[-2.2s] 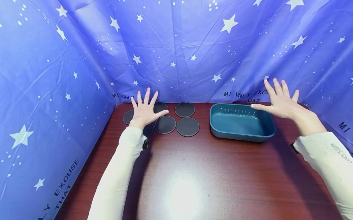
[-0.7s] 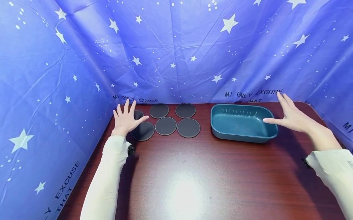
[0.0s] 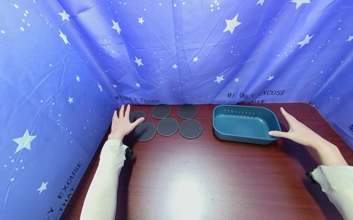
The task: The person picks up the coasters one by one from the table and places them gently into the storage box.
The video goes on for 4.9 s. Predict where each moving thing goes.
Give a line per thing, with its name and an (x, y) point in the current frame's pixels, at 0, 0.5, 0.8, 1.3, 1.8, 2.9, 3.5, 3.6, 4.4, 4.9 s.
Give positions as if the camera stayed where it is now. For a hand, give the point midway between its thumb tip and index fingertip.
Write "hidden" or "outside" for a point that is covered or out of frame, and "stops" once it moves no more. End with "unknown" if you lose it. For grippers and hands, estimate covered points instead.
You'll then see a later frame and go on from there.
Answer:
left hand: (137, 112) (133, 113) (132, 114) (133, 115) (132, 117) (130, 121) (132, 121) (133, 120) (127, 118) (128, 114)
right hand: (281, 119) (280, 124) (279, 125) (278, 125) (276, 123) (275, 122) stops

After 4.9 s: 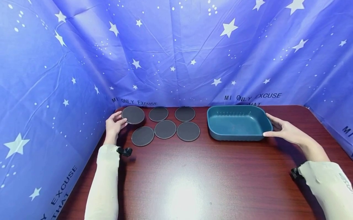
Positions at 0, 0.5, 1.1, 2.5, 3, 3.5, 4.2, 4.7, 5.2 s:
round black coaster: (133, 115) (142, 112) (154, 114) (179, 114) (186, 112) (197, 112) (215, 114) (224, 116) (230, 118)
teal plastic storage box: (239, 123) (236, 122) (233, 121) stops
left hand: (125, 116) (134, 114) (146, 114) (171, 113) (179, 111) (189, 111) (208, 112) (217, 113) (224, 113)
right hand: (270, 123) (266, 122) (262, 121) (259, 120) stops

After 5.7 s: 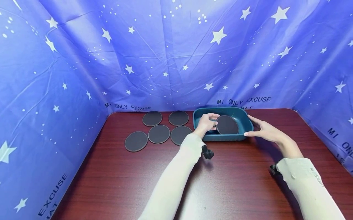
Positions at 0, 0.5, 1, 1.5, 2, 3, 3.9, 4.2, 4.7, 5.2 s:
left hand: (222, 120) (221, 122) (224, 120) (225, 118) (220, 117) (184, 121) (149, 128) (139, 130) (131, 134) (129, 138)

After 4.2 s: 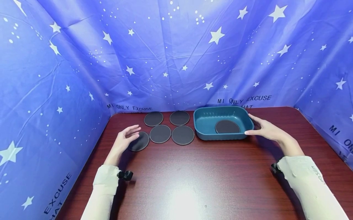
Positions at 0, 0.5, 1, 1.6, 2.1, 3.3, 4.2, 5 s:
round black coaster: (138, 141) (138, 141) (138, 141) (138, 141) (138, 140) (142, 133) (152, 128) (167, 123)
left hand: (140, 130) (132, 134) (131, 138) (137, 143) (134, 139) (134, 132) (143, 126) (159, 121)

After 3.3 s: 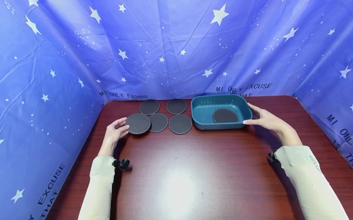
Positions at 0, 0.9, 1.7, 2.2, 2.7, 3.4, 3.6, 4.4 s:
round black coaster: (138, 123) (148, 119) (164, 114) (176, 111) (186, 110) (203, 109) (209, 109) (224, 111)
left hand: (129, 123) (138, 117) (155, 111) (167, 108) (178, 106) (195, 105) (201, 104) (218, 105)

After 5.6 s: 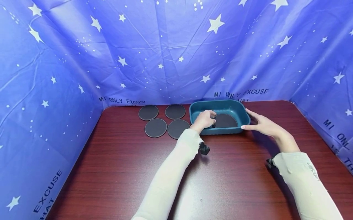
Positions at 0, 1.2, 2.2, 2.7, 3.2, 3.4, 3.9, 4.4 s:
left hand: (219, 117) (204, 110) (161, 123) (155, 124) (152, 126) (154, 128) (155, 128) (148, 125)

